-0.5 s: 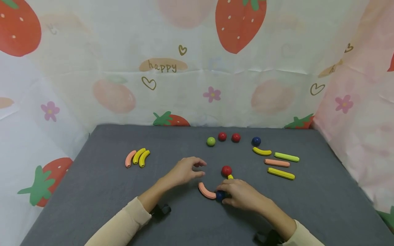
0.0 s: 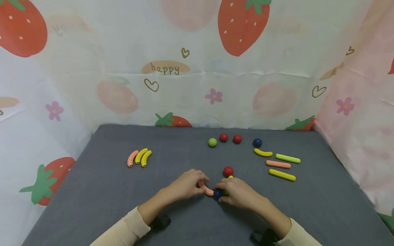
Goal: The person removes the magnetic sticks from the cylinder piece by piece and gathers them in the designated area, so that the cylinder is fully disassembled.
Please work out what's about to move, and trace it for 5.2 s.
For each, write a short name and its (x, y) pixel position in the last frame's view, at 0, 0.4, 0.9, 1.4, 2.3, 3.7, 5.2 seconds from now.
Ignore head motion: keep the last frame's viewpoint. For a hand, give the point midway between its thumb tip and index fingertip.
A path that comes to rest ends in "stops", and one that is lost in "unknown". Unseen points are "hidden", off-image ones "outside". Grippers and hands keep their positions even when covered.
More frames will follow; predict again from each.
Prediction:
pink curved magnetic stick: (206, 190) (207, 191) (203, 191) (183, 169) hidden (152, 160) (152, 160)
dark blue magnetic ball: (218, 194) (217, 193) (216, 195) (217, 194) (216, 194) (215, 193) (197, 180)
yellow curved magnetic stick: (231, 178) (231, 178) (231, 179) (231, 179) (231, 180) (228, 189) (213, 195)
red magnetic ball: (228, 172) (228, 172) (228, 172) (228, 172) (228, 172) (230, 175) (225, 189)
left hand: (204, 182) (206, 188) (204, 187) (184, 167) (159, 160) (214, 187) (199, 177)
right hand: (213, 190) (212, 189) (213, 191) (213, 191) (211, 190) (224, 173) (217, 189)

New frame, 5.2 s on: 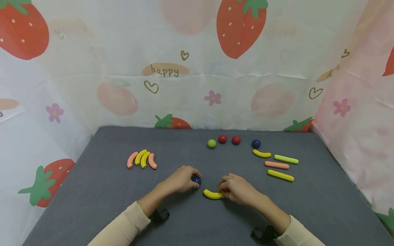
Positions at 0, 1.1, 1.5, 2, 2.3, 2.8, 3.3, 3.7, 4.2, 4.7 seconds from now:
dark blue magnetic ball: (196, 180) (190, 157) (197, 146) (197, 140) (198, 141) (199, 142) (200, 145) stops
red magnetic ball: (225, 190) (227, 188) (226, 188) (225, 188) (225, 188) (225, 187) (225, 187) (225, 186) (225, 186) (231, 170)
left hand: (198, 178) (192, 154) (198, 144) (198, 138) (198, 138) (195, 140) (204, 164) (212, 188) stops
right hand: (216, 189) (219, 185) (220, 185) (219, 185) (219, 185) (219, 184) (218, 184) (218, 184) (219, 184) (224, 168)

